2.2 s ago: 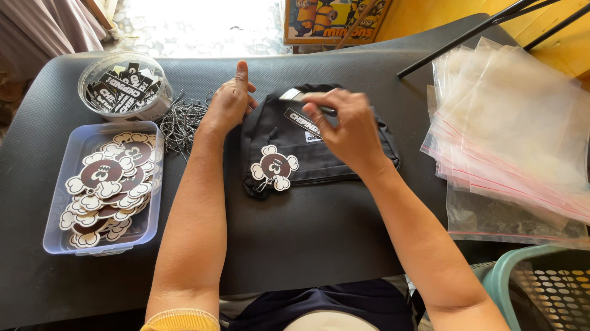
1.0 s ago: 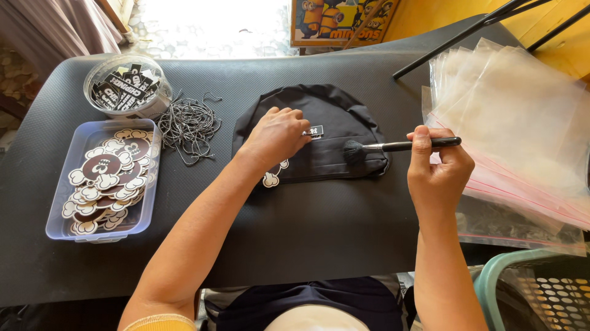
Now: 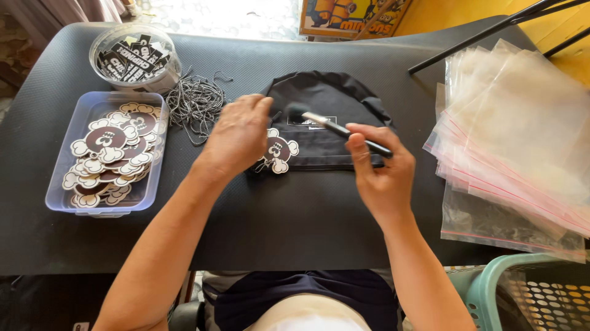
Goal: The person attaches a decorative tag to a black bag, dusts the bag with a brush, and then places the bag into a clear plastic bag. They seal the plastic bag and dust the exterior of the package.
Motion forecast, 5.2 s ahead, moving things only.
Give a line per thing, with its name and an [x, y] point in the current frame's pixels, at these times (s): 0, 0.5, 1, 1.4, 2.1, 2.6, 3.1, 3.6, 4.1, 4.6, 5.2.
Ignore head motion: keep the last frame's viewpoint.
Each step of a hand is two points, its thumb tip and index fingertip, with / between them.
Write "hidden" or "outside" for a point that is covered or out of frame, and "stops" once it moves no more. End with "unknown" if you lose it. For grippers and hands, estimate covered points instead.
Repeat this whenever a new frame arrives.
black fabric bag: [323, 122] [322, 123] [323, 122] [328, 123] [340, 131] [371, 94] [314, 143] [314, 139] [310, 140] [309, 140] [315, 142]
black makeup brush: [337, 130] [325, 95] [459, 139] [407, 128] [458, 92] [522, 29] [367, 147] [328, 84] [368, 143] [346, 162] [403, 91]
left hand: [262, 123]/[270, 101] [259, 148]/[248, 125] [325, 180]/[310, 123] [326, 172]/[311, 123] [316, 179]/[323, 134] [326, 129]/[336, 138] [292, 140]/[290, 141] [287, 131]/[291, 135] [287, 127]/[290, 135] [286, 122]/[292, 132] [295, 141]/[296, 137]
right hand: [355, 134]/[349, 131] [320, 97]/[318, 91] [494, 135]/[478, 139] [389, 149]/[395, 142] [423, 132]/[436, 119] [542, 69]/[503, 55] [382, 135]/[373, 140] [338, 78]/[334, 77] [386, 116]/[372, 132] [362, 140]/[352, 153] [411, 98]/[409, 88]

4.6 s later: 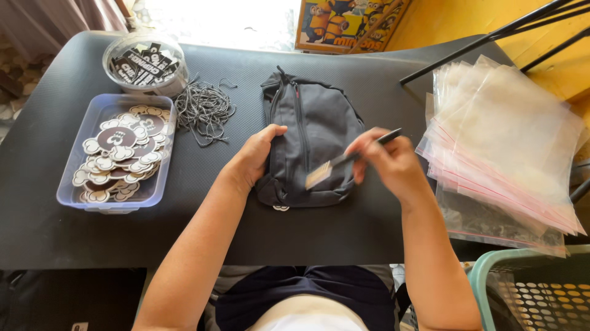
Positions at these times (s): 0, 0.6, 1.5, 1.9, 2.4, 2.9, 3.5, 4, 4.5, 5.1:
black fabric bag: [311, 141] [316, 142] [356, 147] [326, 156] [323, 156] [325, 158] [314, 163] [319, 161] stops
black makeup brush: [346, 160] [395, 98] [402, 115] [402, 115] [402, 115] [402, 115] [402, 115] [401, 111] [304, 114] [363, 105]
left hand: [286, 127]/[291, 137] [296, 144]/[296, 141] [319, 133]/[331, 137] [264, 143]/[300, 105] [278, 98]/[254, 88] [258, 121]/[283, 87] [265, 110]/[262, 97] [272, 112]/[272, 97] [278, 117]/[272, 102] [278, 116]/[273, 102]
right hand: [360, 141]/[350, 153] [402, 105]/[400, 96] [404, 138]/[396, 128] [380, 196]/[365, 179] [381, 197]/[365, 181] [374, 200]/[363, 184] [356, 220]/[346, 201] [386, 134]/[398, 121] [326, 120]/[321, 113] [377, 107]/[377, 106]

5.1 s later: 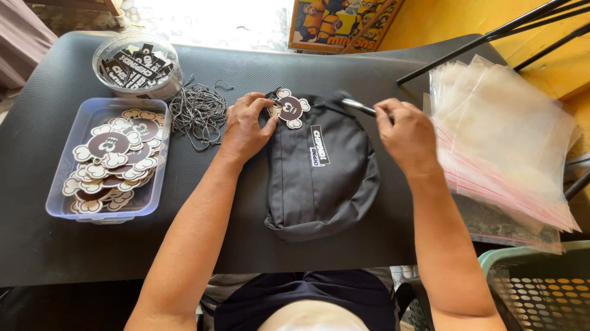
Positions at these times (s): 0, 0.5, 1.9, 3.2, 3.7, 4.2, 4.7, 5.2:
black fabric bag: [321, 167] [320, 167] [318, 167] [316, 187] [328, 189] stops
black makeup brush: [364, 109] [400, 141] [402, 125] stops
clear zip plastic bag: [505, 143] [505, 143] [505, 143] [514, 137] [507, 131] [375, 123] [330, 76] [313, 67]
left hand: [277, 120]/[272, 106] [277, 120]/[272, 107] [278, 116]/[273, 103] [278, 119]/[276, 113] [295, 100]/[299, 101] [329, 104]/[334, 100] [294, 58]/[269, 43] [294, 74]/[287, 77]
right hand: [378, 110]/[378, 109] [393, 142]/[391, 141] [365, 163]/[377, 150] [489, 162]/[489, 163] [472, 107]/[471, 101] [334, 147]/[322, 146] [320, 90]/[325, 95] [340, 82]/[339, 84]

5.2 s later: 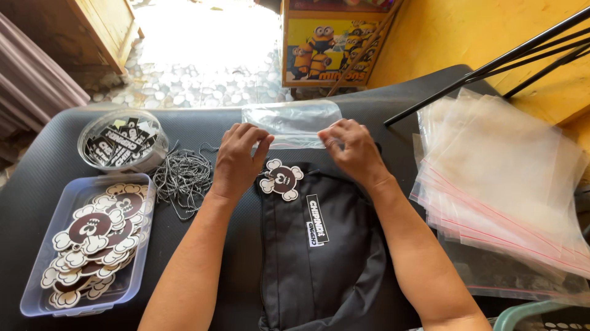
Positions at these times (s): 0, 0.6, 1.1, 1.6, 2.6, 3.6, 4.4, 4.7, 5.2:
black fabric bag: [321, 246] [321, 246] [321, 246] [321, 246] [321, 246] [316, 237] [295, 231] [297, 235] [296, 217]
clear zip plastic bag: [293, 125] [288, 132] [290, 132] [291, 135] [296, 142] [290, 145] [284, 153] stops
left hand: [273, 137]/[267, 140] [260, 140]/[255, 139] [254, 150]/[246, 147] [249, 166]/[249, 162] [247, 174]/[242, 161] [254, 180]/[251, 166] [251, 192]/[255, 184] [248, 202]/[251, 193] [250, 206]/[245, 190]
right hand: [322, 138]/[322, 138] [337, 136]/[341, 135] [332, 142]/[337, 135] [347, 159]/[350, 153] [352, 165]/[357, 162] [358, 181]/[362, 173] [346, 210]/[356, 177] [345, 197]/[354, 171] [337, 184]/[342, 178]

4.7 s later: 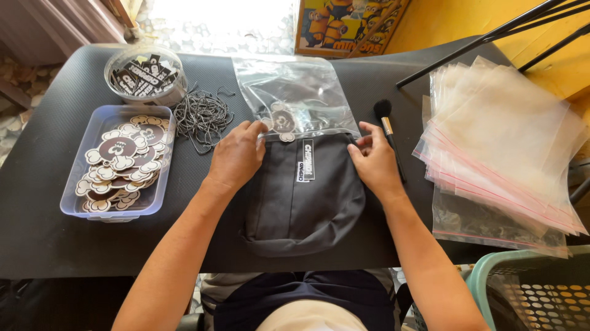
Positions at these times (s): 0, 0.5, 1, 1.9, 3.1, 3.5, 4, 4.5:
black fabric bag: [304, 175] [304, 161] [308, 177] [313, 139] [309, 122] [308, 118] stops
clear zip plastic bag: [295, 97] [295, 99] [310, 108] [313, 103] [311, 111] stops
left hand: [261, 143]/[265, 135] [262, 148]/[258, 132] [264, 161]/[262, 148] [286, 154]/[288, 149] [275, 165]/[273, 167] [282, 167]/[287, 155] [290, 166]/[294, 154] [290, 158]/[293, 154]
right hand: [351, 148]/[362, 125] [345, 138]/[349, 133] [355, 173]/[372, 158] [347, 187]/[343, 178] [322, 167]/[329, 142] [324, 156]/[328, 158] [304, 191]/[302, 178] [313, 180]/[320, 164]

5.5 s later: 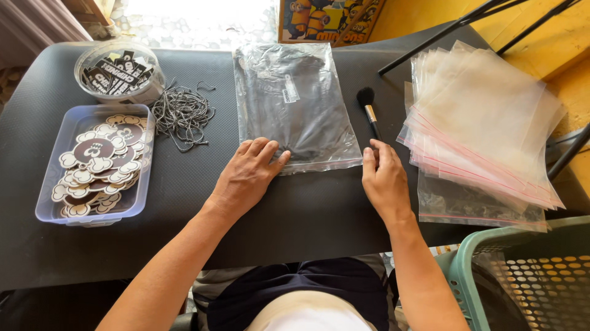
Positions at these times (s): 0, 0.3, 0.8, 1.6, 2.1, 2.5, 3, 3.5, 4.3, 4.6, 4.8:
left hand: [275, 164]/[287, 156] [291, 167]/[296, 150] [307, 169]/[308, 168] [308, 167]/[310, 170] [331, 168]/[333, 161] [332, 174]/[339, 166] [332, 173]/[336, 168] [333, 176]/[336, 172] [331, 175]/[332, 170] [326, 170]/[326, 163] [324, 168]/[323, 164]
right hand: [368, 153]/[370, 143] [362, 154]/[361, 141] [364, 154]/[361, 149] [369, 174]/[357, 163] [368, 173]/[359, 158] [370, 159]/[375, 148] [362, 158]/[361, 149] [368, 163]/[363, 154] [364, 177]/[356, 163] stops

